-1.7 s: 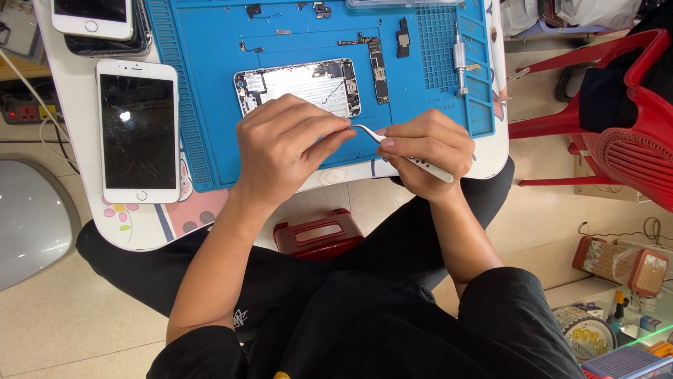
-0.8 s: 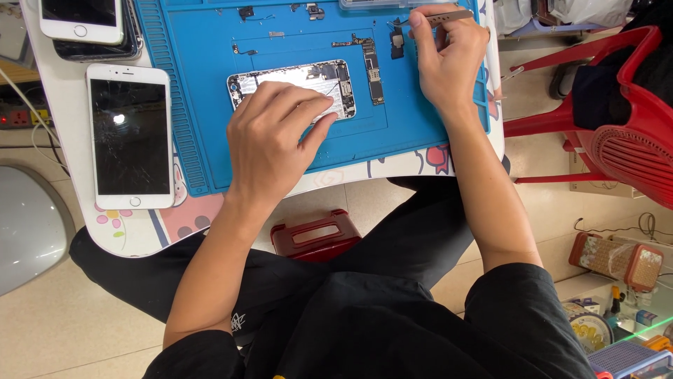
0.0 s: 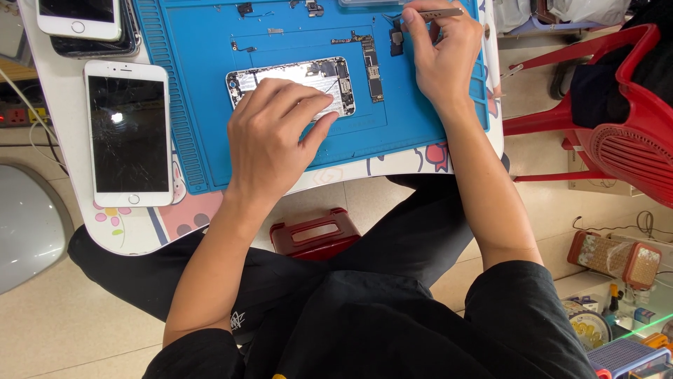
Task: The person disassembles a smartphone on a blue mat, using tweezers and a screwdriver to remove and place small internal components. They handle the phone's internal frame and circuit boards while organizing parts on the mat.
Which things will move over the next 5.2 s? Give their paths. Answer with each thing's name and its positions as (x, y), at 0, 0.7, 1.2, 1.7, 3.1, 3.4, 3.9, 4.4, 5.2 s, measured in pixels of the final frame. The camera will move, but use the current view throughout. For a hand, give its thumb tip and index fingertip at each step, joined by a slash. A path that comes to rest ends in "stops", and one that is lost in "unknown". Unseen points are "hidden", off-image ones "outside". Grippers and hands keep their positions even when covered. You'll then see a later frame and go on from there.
right hand: (409, 12)/(406, 12) (418, 13)/(412, 14) (413, 14)/(410, 13) (412, 16)/(409, 16) (416, 13)/(410, 21) (417, 15)/(413, 16) (416, 15)/(410, 17) (416, 14)/(412, 20) (418, 12)/(414, 24)

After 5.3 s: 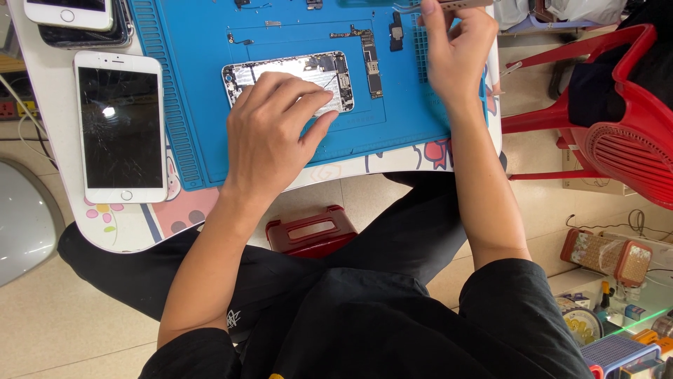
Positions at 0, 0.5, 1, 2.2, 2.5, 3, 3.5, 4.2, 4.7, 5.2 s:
curved metal tweezers: (446, 3) (454, 34) (450, 32) (449, 31) (454, 31) (453, 33) (446, 35) (444, 36) (439, 41) (429, 16)
left hand: (334, 107)/(328, 96) (335, 107)/(327, 95) (335, 108)/(327, 96) (334, 109)/(326, 97) (334, 109)/(326, 97) (410, 76)/(400, 38) (408, 70)/(390, 49) (402, 71)/(397, 37) stops
right hand: (429, 4)/(422, 19) (438, 29)/(432, 35) (433, 27)/(428, 35) (430, 27)/(426, 32) (437, 26)/(430, 29) (441, 26)/(431, 34) (433, 30)/(422, 43) (432, 31)/(426, 34) (428, 37)/(421, 32) (416, 16)/(418, 17)

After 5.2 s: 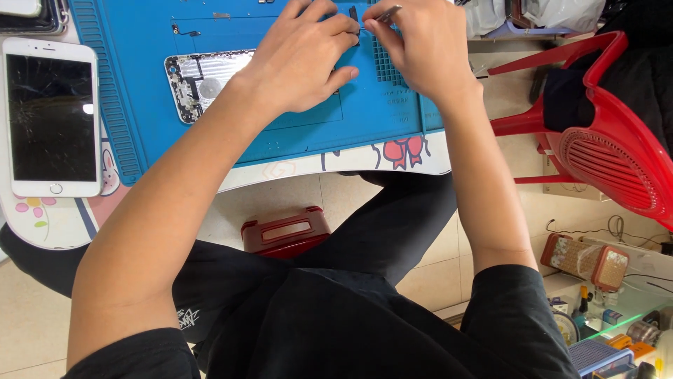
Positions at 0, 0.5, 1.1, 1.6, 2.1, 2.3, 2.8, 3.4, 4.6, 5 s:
curved metal tweezers: (383, 17) (387, 12) (405, 33) (404, 37) (405, 49) (417, 44) (400, 35) (393, 39) (393, 39) (441, 24)
left hand: (356, 71)/(354, 37) (354, 72)/(354, 37) (352, 62)/(353, 37) (352, 64)/(356, 38) (349, 47)/(353, 37) (345, 49)/(352, 33) (333, 33)/(330, 37) (314, 35)/(317, 44) (353, 43)/(337, 30) (354, 43)/(343, 32)
right hand: (370, 17)/(372, 18) (373, 14)/(378, 18) (388, 30)/(381, 46) (389, 33)/(380, 47) (388, 44)/(385, 55) (401, 40)/(394, 42) (386, 31)/(380, 30) (378, 35)/(373, 39) (379, 34)/(372, 34) (422, 21)/(422, 10)

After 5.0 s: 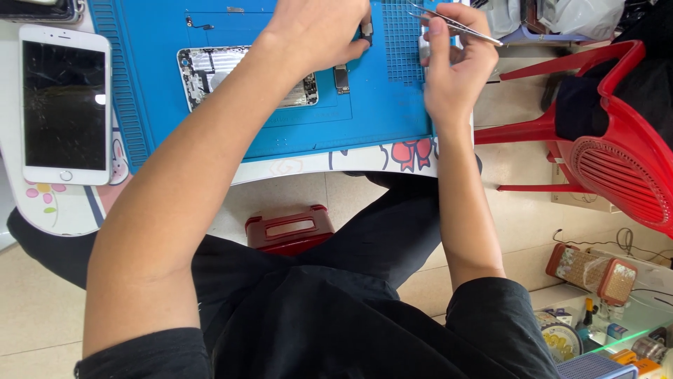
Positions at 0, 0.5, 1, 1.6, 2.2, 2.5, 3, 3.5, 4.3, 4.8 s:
curved metal tweezers: (455, 25) (441, 28) (402, 34) (388, 26) (429, 38) (433, 49) (396, 86) (450, 39) (361, 74) (377, 82)
left hand: (365, 42)/(355, 31) (357, 34)/(346, 43) (358, 29)/(348, 40) (362, 32)/(349, 33) (358, 31)/(353, 29) (375, 34)/(374, 12) (369, 75)/(367, 69) (308, 68)/(303, 62) (299, 80)/(294, 74) (293, 77)/(301, 70)
right hand: (436, 22)/(436, 11) (447, 36)/outside (398, 30)/(396, 31) (387, 21)/(385, 26) (421, 33)/(418, 29) (431, 48)/(429, 43) (393, 84)/(391, 78) (457, 54)/(434, 59) (355, 68)/(349, 77) (370, 74)/(361, 76)

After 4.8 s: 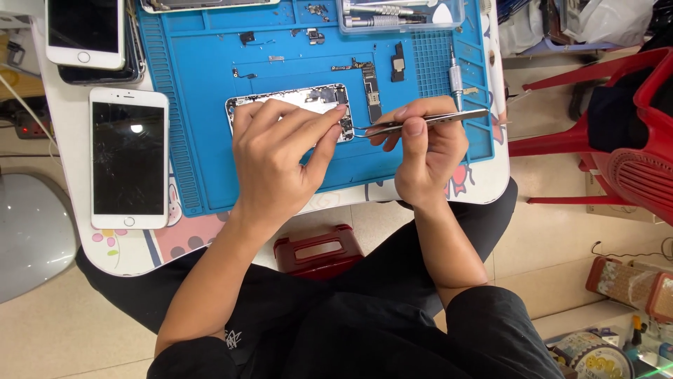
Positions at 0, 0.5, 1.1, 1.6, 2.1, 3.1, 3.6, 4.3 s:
curved metal tweezers: (421, 122) (423, 133) (410, 146) (402, 148) (410, 146) (407, 137) (408, 137) (485, 77)
left hand: (338, 121)/(344, 113) (343, 127)/(345, 117) (345, 128)/(346, 120) (346, 132)/(346, 124) (348, 130)/(346, 125) (348, 126)/(347, 124) (348, 127)/(346, 125) (337, 138)/(331, 112)
right hand: (415, 116)/(403, 115) (401, 138)/(397, 125) (381, 145)/(377, 139) (372, 145)/(372, 140) (382, 145)/(379, 140) (382, 137)/(378, 133) (383, 135)/(378, 134) (469, 70)/(459, 69)

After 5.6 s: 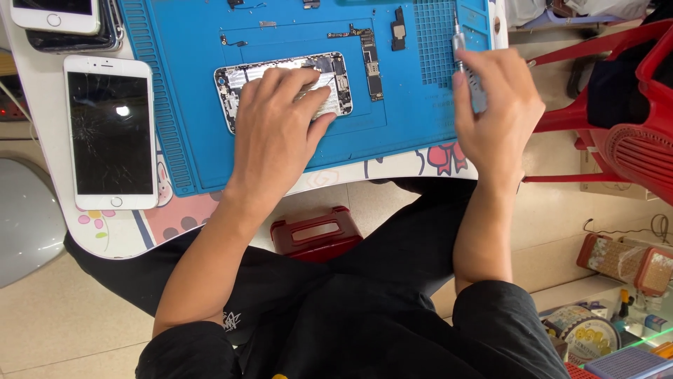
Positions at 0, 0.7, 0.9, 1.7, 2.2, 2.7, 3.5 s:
curved metal tweezers: (463, 89) (447, 100) (447, 100) (447, 100) (447, 100) (447, 100) hidden
silver precision screwdriver: (459, 46) (462, 45) (460, 41) (397, 41) (366, 41) (353, 46) (328, 54)
left hand: (331, 115)/(326, 91) (324, 111)/(329, 93) (335, 112)/(334, 87) (346, 120)/(331, 88) (348, 123)/(331, 86) (348, 122)/(331, 85) (306, 111)/(321, 95)
right hand: (459, 70)/(456, 55) (455, 46)/(472, 41) (457, 40)/(469, 42) (404, 55)/(406, 38) (357, 60)/(360, 53) (351, 64)/(356, 54) (378, 42)/(371, 16)

